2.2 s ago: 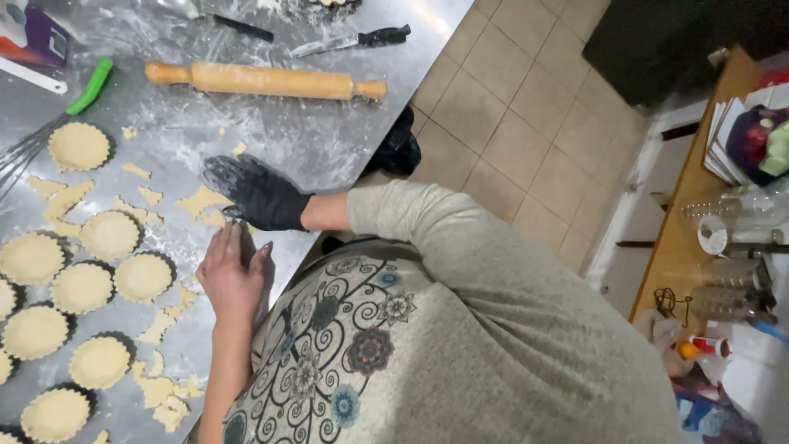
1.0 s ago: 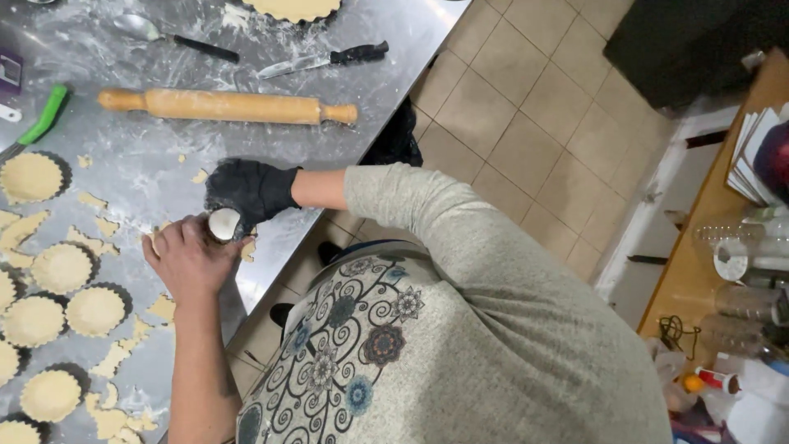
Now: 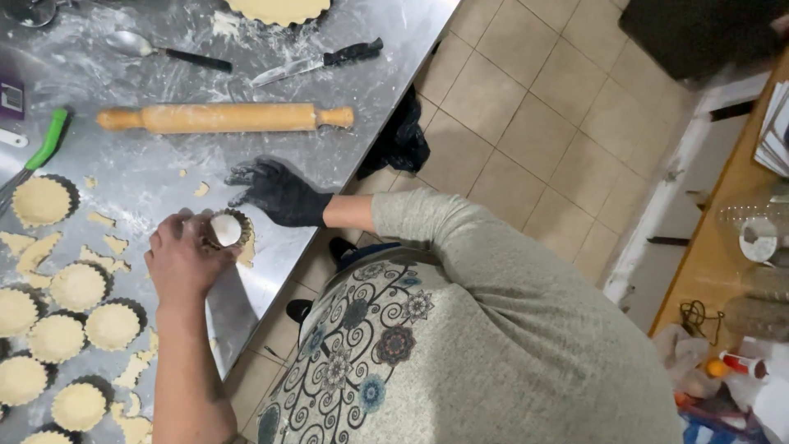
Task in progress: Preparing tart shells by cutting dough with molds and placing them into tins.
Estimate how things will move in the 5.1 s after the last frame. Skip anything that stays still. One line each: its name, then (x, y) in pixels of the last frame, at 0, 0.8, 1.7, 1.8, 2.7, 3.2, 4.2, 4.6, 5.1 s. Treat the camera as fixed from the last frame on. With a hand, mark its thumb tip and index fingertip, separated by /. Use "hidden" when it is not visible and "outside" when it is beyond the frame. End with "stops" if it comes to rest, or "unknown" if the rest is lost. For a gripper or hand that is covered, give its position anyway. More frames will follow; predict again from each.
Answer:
small fluted tart tin: (227, 229) (222, 237) (211, 244) (202, 238) (204, 245) (216, 260) (225, 225) (229, 235) (231, 228)
left hand: (237, 257)/(208, 216) (235, 258)/(210, 212) (214, 259)/(201, 243) (206, 254)/(195, 241) (203, 265)/(160, 250) (206, 250)/(209, 246) (224, 228)/(219, 215) (223, 235)/(222, 225) (223, 225)/(232, 234)
right hand: (249, 205)/(229, 194) (240, 243)/(226, 214) (237, 250)/(216, 218) (236, 256)/(214, 210) (214, 232)/(200, 225) (215, 245)/(207, 236) (227, 211)/(222, 202) (231, 215)/(215, 203) (233, 211)/(222, 205)

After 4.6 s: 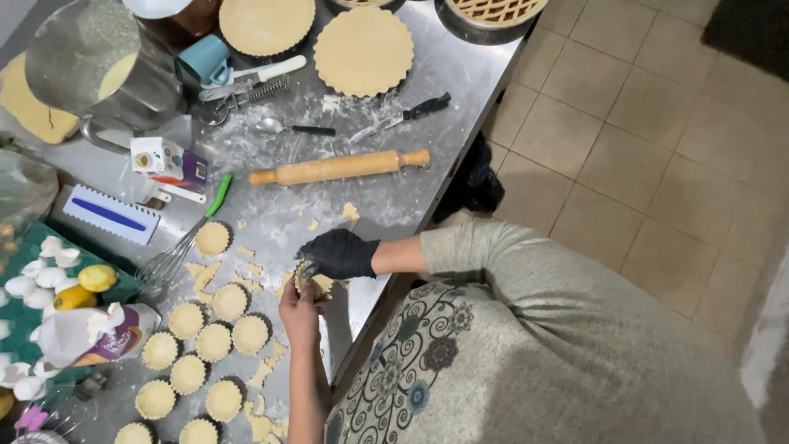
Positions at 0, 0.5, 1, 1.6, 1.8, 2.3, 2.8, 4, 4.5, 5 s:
small fluted tart tin: (313, 281) (315, 275) (314, 278) (310, 278) (314, 278) (321, 266) (325, 272) (321, 264) (332, 281) (335, 256)
left hand: (309, 281)/(309, 273) (308, 273)/(316, 280) (310, 275)/(312, 278) (300, 272)/(294, 277) (302, 269)/(293, 269) (308, 261)/(300, 260) (311, 267)/(308, 266) (311, 261)/(298, 255) (321, 277)/(313, 268) (322, 250)/(319, 254)
right hand: (316, 265)/(304, 255) (317, 262)/(309, 256) (313, 264)/(310, 261) (313, 268)/(308, 260) (312, 267)/(312, 256) (327, 254)/(319, 245) (324, 263)/(322, 256) (325, 248)/(318, 242) (326, 270)/(330, 261) (329, 247)/(329, 236)

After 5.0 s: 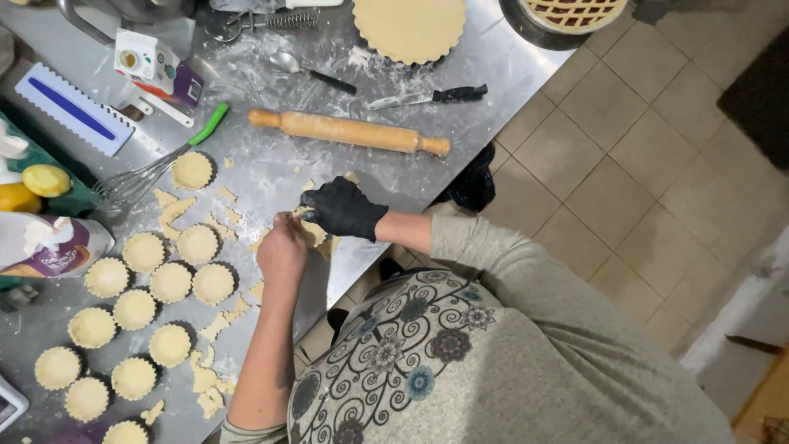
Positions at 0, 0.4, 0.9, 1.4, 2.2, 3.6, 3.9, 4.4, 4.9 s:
small fluted tart tin: (308, 228) (310, 228) (309, 231) (307, 217) (308, 237) (296, 225) (293, 219) (252, 249) (255, 389)
left hand: (295, 218)/(289, 223) (297, 218)/(293, 220) (298, 223)/(290, 218) (294, 206)/(287, 200) (294, 231)/(291, 226) (278, 223)/(274, 225) (284, 223)/(277, 228) (243, 260)/(231, 258) (252, 404)/(252, 400)
right hand: (305, 217)/(307, 205) (308, 213)/(313, 206) (309, 217)/(313, 207) (304, 203)/(306, 191) (307, 221)/(310, 211) (285, 211)/(279, 200) (283, 207)/(284, 200) (349, 132)/(344, 119) (324, 206)/(298, 181)

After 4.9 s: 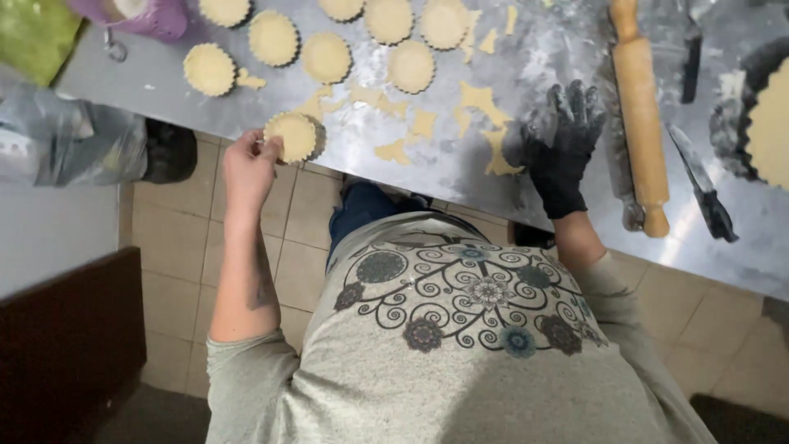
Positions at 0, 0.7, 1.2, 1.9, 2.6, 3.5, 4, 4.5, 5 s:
small fluted tart tin: (291, 137) (183, 124) (195, 90) stops
small fluted tart tin: (444, 22) (444, 22) (444, 22) (444, 22) (444, 22) (444, 22) (561, 42) (565, 23) (502, 89)
small fluted tart tin: (411, 65) (411, 65) (411, 65) (411, 65) (477, 105) (446, 142) (476, 98) stops
bunch of dough scraps: (475, 117) (475, 117) (475, 117) (504, 114) (732, 85) stops
left hand: (276, 141)/(275, 138) (175, 133)/(178, 130) (279, 143)/(264, 125) (422, 147)/(412, 85) (400, 197)/(409, 147) (481, 200)/(515, 181) (462, 152)/(468, 125) (449, 86)/(413, 26) (457, 87)/(425, 27)
right hand: (526, 132)/(552, 93) (287, 167)/(262, 118) (337, 162)/(323, 133) (487, 154)/(496, 132) (437, 129)/(473, 89) (390, 150)/(401, 109) (531, 88)/(557, 55) (532, 44)/outside (461, 115)/(489, 59)

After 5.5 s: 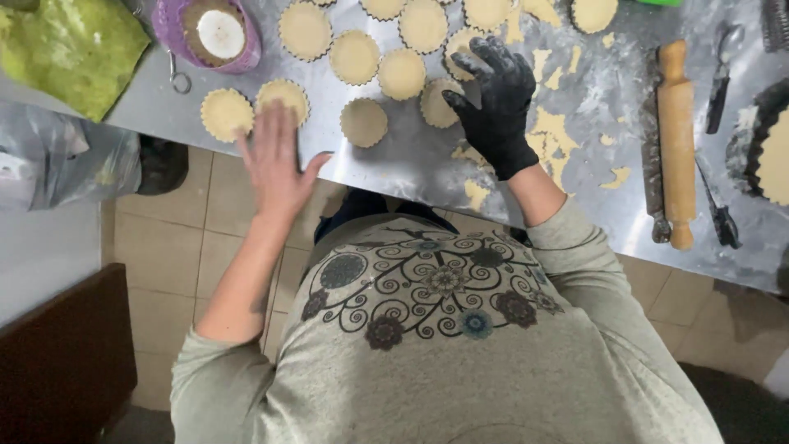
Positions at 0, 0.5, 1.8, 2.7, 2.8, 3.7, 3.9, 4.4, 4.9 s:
small fluted tart tin: (227, 115) (244, 95) (252, 98) (253, 99) (250, 92) outside stops
small fluted tart tin: (593, 11) (595, 1) (398, 129) (343, 118) stops
small fluted tart tin: (364, 122) (364, 122) (358, 108) (296, 97) stops
small fluted tart tin: (282, 102) (305, 101) (301, 90) (245, 78) stops
small fluted tart tin: (487, 10) (487, 10) (487, 10) outside outside outside outside outside outside
bunch of dough scraps: (540, 146) (540, 146) (540, 146) (540, 146) (540, 146) (540, 146) (540, 146) (540, 146) (596, 129)
left hand: (333, 161)/(291, 112) (318, 141)/(303, 106) (355, 147)/(346, 100) (243, 127)/(239, 114) (231, 120)/(234, 102) outside outside (374, 60)/outside (441, 190)/(465, 133)
right hand: (448, 90)/(461, 51) (577, 15)/outside (387, 155)/(399, 123) (423, 22)/outside outside outside (421, 3)/outside (464, 15)/outside (472, 94)/(460, 79)

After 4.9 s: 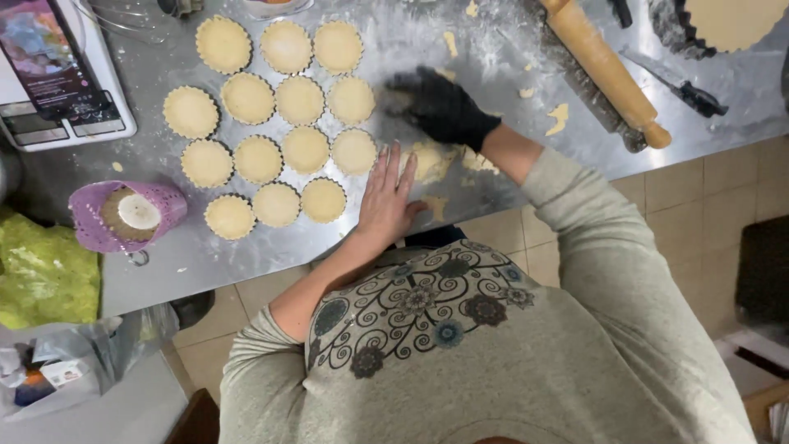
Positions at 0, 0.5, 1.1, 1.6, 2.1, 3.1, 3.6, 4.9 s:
bunch of dough scraps: (441, 158) (581, 119) (598, 123) (579, 114) (506, 133) (525, 92) (502, 108) (521, 103)
left hand: (422, 209)/(414, 154) (466, 140)/(429, 96) (438, 122)/(421, 87) (468, 149)/(459, 112) (450, 186)/(412, 121) (385, 135)/(378, 113) (440, 140)/(437, 122) (425, 154)/(421, 134)
right hand: (408, 115)/(390, 110) (423, 43)/outside (448, 133)/(422, 120) (504, 106)/(518, 58) (457, 180)/(450, 100) (448, 108)/(431, 88) (444, 157)/(442, 100) (430, 141)/(428, 104)

